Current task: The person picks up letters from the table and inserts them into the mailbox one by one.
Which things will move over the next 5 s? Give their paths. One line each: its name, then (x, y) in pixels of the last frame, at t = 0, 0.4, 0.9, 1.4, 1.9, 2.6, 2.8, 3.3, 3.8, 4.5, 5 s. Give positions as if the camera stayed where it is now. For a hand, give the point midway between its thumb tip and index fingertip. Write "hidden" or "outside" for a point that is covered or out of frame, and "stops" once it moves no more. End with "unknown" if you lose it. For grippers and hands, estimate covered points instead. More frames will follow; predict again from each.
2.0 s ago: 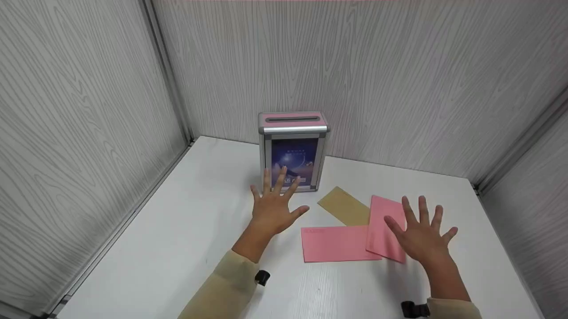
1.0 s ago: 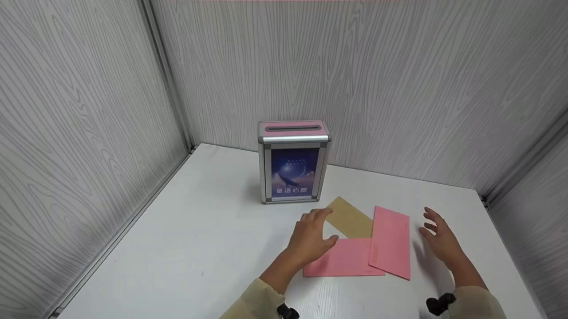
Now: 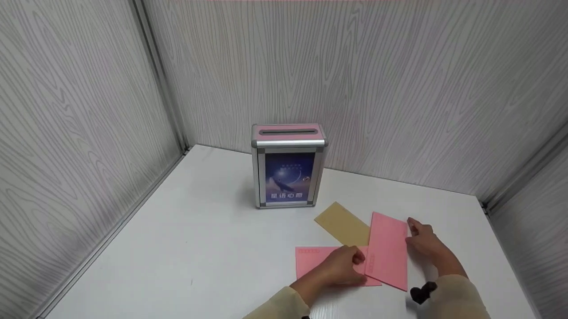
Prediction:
pink envelope: (388, 249) (387, 249) (387, 249) (387, 247) (388, 250) (392, 248) (391, 248) (389, 242) (379, 238) (354, 237) (341, 242)
left hand: (362, 265) (363, 267) (363, 264) (364, 260) (365, 260) (366, 260) (364, 258) (353, 254) (339, 254) (326, 226) (320, 203)
right hand: (404, 224) (402, 225) (401, 226) (401, 226) (403, 225) (408, 221) (407, 220) (410, 211) (404, 202) (375, 198) (359, 202)

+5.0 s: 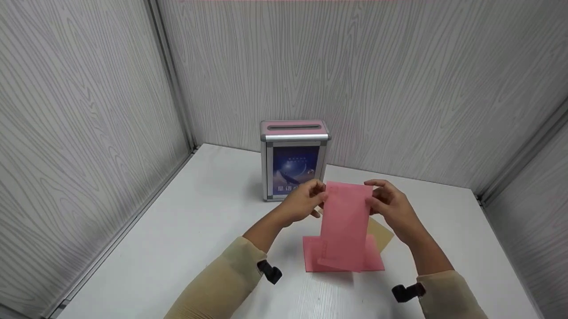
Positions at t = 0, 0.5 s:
pink envelope: (345, 225) (337, 210)
left hand: (325, 191) (318, 181)

